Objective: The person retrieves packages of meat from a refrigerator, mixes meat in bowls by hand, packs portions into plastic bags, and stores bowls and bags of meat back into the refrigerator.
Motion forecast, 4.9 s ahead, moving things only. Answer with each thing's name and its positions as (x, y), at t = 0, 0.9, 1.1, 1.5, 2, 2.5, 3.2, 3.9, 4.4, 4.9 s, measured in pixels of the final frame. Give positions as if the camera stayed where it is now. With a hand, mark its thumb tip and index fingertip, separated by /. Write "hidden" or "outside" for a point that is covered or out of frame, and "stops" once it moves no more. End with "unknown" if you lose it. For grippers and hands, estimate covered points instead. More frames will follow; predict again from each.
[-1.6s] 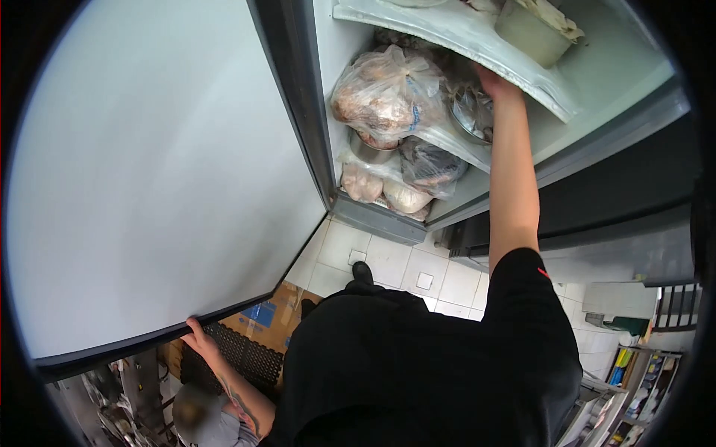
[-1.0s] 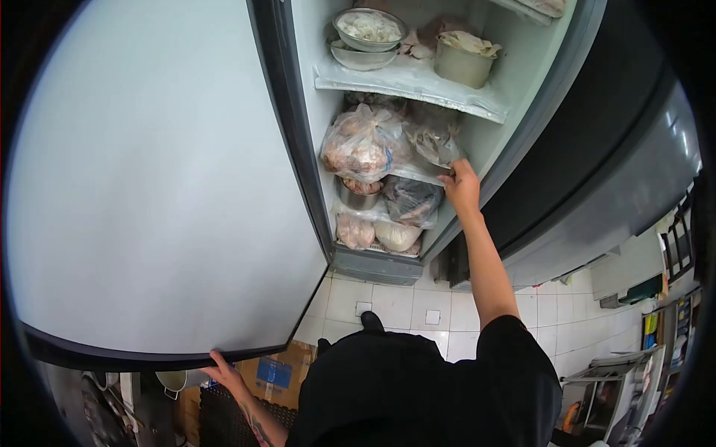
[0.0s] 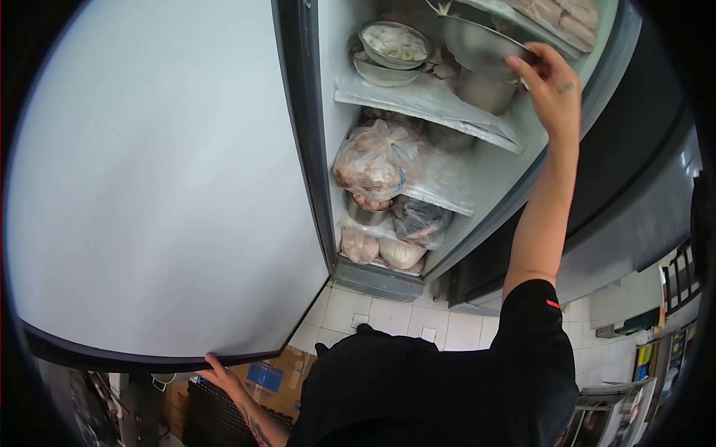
refrigerator door: (162, 188) (167, 204) (167, 202) (164, 210) (171, 233) (177, 240) (176, 242) (179, 222) (178, 235) (177, 247)
steel bowl of seafood: (487, 48) (436, 25) (434, 24) (442, 31) hidden hidden hidden hidden hidden hidden
large clear bag of meat: (377, 160) (377, 160) (377, 160) (377, 160) (377, 160) (377, 160) (370, 156) (376, 156) (391, 150) (384, 129)
left hand: (206, 353)/(189, 351) (219, 362)/(198, 361) (217, 360)/(197, 359) (212, 358)/(196, 354) (200, 346)/(183, 343) (204, 352)/(185, 345) (212, 354)/(188, 349) (199, 345)/(184, 342) (203, 351)/(187, 346) (204, 349)/(187, 345)
right hand: (508, 59)/(521, 50) (432, 31)/(434, 27) (436, 27)/(438, 24) (477, 50)/(469, 38) (416, 354)/(419, 352) (405, 345)/(409, 345) (393, 148)/(381, 154) (399, 150)/(390, 148) (416, 146)/(408, 140) (399, 122)/(413, 124)

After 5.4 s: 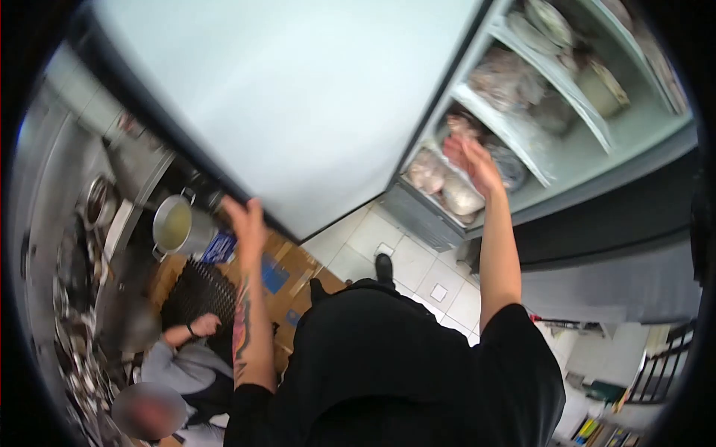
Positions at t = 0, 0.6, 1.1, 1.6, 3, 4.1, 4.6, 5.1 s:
refrigerator door: (289, 95) (330, 63) (286, 74) (285, 79) hidden hidden hidden hidden
left hand: (253, 197)/(226, 193) (277, 225)/(249, 201) (246, 181)/(233, 158) (237, 182)/(238, 157) (165, 208)/(167, 211) (204, 209)/(207, 213) (220, 219)/(225, 223) (211, 216)/(216, 221)
right hand: (461, 141)/(452, 137) (317, 253)/(312, 239) (308, 223)/(307, 228) (288, 218)/(293, 218) (138, 125)/(133, 122) (148, 128)/(144, 125) (142, 120)/(143, 119) (130, 126)/(127, 123)

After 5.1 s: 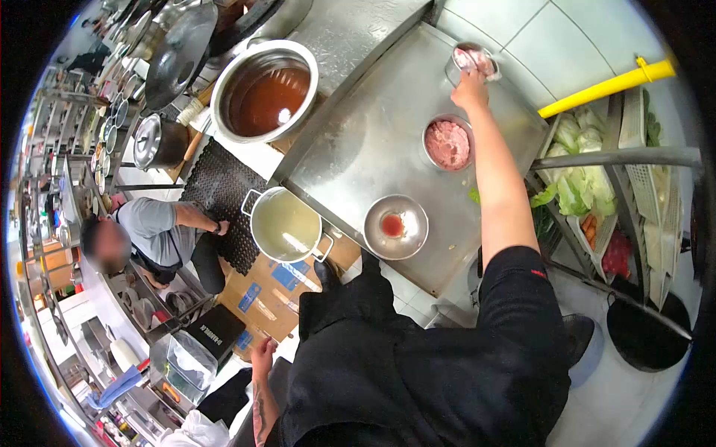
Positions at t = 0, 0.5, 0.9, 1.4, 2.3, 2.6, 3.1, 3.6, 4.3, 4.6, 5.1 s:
steel pot of meat pieces: (469, 65) (455, 94) (455, 100) (455, 100) (455, 100) (455, 100) (458, 103) (507, 125) (363, 345) (318, 388) (279, 418)
small knotted bag of meat: (480, 63) (462, 97) (477, 95) (451, 96) (473, 76) (456, 100) (459, 106) (502, 131) (355, 348) (304, 396) (269, 429)
left hand: (271, 340)/(272, 336) (282, 335)/(282, 331) (275, 321)/(275, 316) (278, 311)/(277, 305) (281, 329)/(282, 326) (278, 319)/(278, 314) (282, 339)/(283, 336) (265, 314)/(267, 310) (286, 354)/(301, 363) (303, 395)/(324, 411) (265, 420)/(273, 432)
right hand: (458, 85)/(465, 72) (461, 101)/(464, 85) (474, 98)/(474, 77) (450, 99)/(448, 77) (476, 82)/(479, 65) (464, 98)/(465, 85) (470, 108)/(473, 109) (517, 142)/(521, 152) (366, 370)/(361, 377) (317, 403)/(313, 408) (270, 426)/(266, 427)

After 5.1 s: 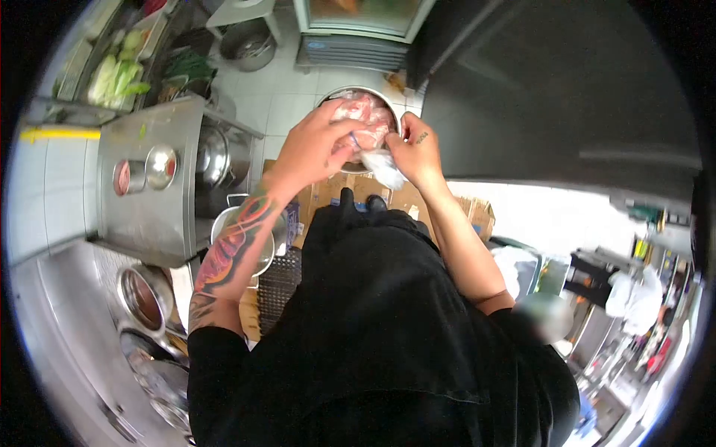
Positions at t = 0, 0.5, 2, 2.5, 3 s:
refrigerator door: (537, 101) (537, 101) (548, 78) outside outside
steel pot of meat pieces: (360, 129) (404, 214) (535, 241) (552, 205) (569, 110)
small knotted bag of meat: (365, 129) (404, 209) (536, 244) (556, 208) (572, 112)
left hand: (349, 144)/(364, 120) (401, 202)/(409, 191) (522, 201)/(529, 192) (493, 180)/(490, 172) (439, 163)/(412, 146)
right hand: (391, 132)/(404, 136) (432, 225)/(434, 228) (536, 257)/(536, 254) (558, 217)/(558, 215) (578, 121)/(578, 121)

